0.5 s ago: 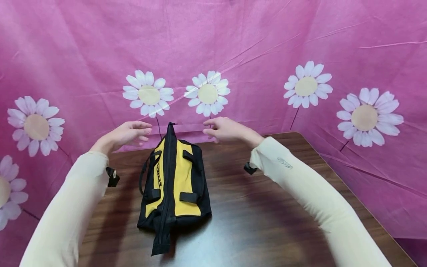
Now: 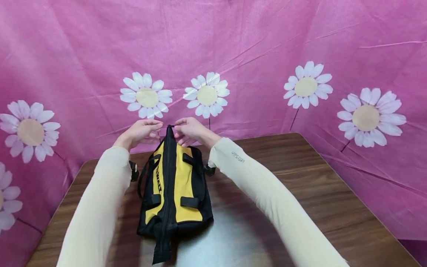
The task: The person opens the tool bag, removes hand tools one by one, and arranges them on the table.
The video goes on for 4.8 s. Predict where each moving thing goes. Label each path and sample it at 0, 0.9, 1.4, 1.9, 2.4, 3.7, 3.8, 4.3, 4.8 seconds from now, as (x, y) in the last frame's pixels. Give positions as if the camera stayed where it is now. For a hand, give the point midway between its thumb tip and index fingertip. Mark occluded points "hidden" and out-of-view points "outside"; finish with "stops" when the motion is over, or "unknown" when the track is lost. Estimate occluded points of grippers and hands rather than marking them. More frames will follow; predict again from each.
left hand: (164, 124) (172, 125) (172, 126) (172, 126) (171, 127) (166, 133) (165, 136) (166, 140) (167, 142)
right hand: (177, 125) (173, 128) (171, 129) (171, 131) (170, 131) (169, 148) (168, 149) (168, 150) (169, 157)

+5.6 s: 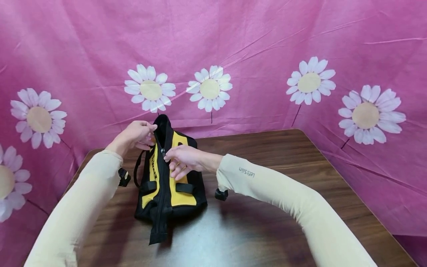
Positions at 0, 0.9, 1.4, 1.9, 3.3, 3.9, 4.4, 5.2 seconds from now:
left hand: (158, 129) (160, 149) (155, 148) (152, 155) (134, 173) (135, 152) (139, 159) (141, 158)
right hand: (167, 161) (165, 174) (170, 199) (173, 226) (171, 241) (158, 191) (145, 151) (151, 152)

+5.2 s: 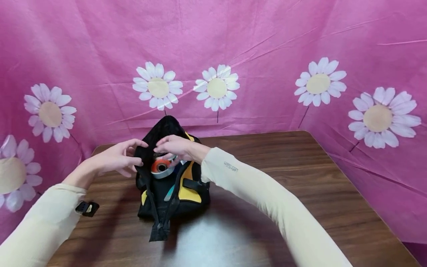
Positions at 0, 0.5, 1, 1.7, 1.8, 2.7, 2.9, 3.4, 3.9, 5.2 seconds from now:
white and black utility knife: hidden (186, 168) (186, 168) (186, 168) (186, 168) (186, 168) (186, 168) (186, 168) (186, 167) (173, 170)
left hand: (148, 155) (129, 150) (127, 156) (145, 166) (145, 165) (144, 167) stops
right hand: (157, 149) (184, 161) (192, 170) (173, 144) (171, 141) (171, 165) (174, 160) (180, 156) (184, 160) (171, 162)

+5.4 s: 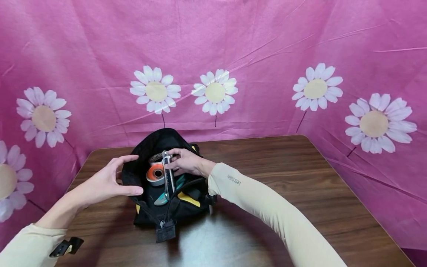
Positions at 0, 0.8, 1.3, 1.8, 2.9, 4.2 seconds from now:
white and black utility knife: (169, 175) (164, 166) (172, 153) (197, 137) (222, 147) (223, 163)
right hand: (166, 163) (160, 150) (170, 132) (196, 120) (224, 133) (225, 151)

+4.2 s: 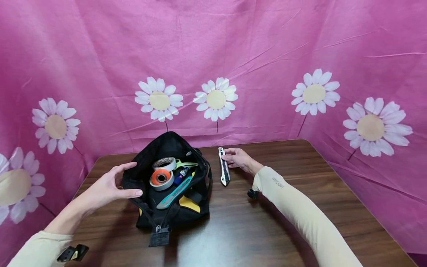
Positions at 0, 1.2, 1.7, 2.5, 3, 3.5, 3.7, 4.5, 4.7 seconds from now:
right hand: (226, 156) (225, 160) (224, 160) (226, 155) (225, 139) (205, 119) (193, 120) (167, 154) (166, 159)

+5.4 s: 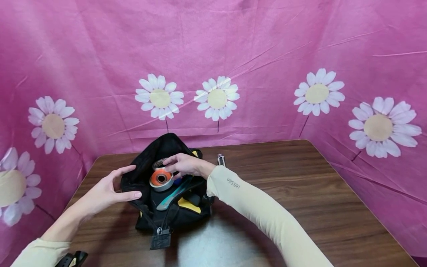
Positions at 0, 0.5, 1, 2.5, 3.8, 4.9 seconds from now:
orange tape roll: (161, 178) (161, 178) (161, 178) (161, 178) (171, 150) (230, 142)
right hand: (166, 169) (162, 162) (162, 170) (166, 178) (179, 145) (240, 137)

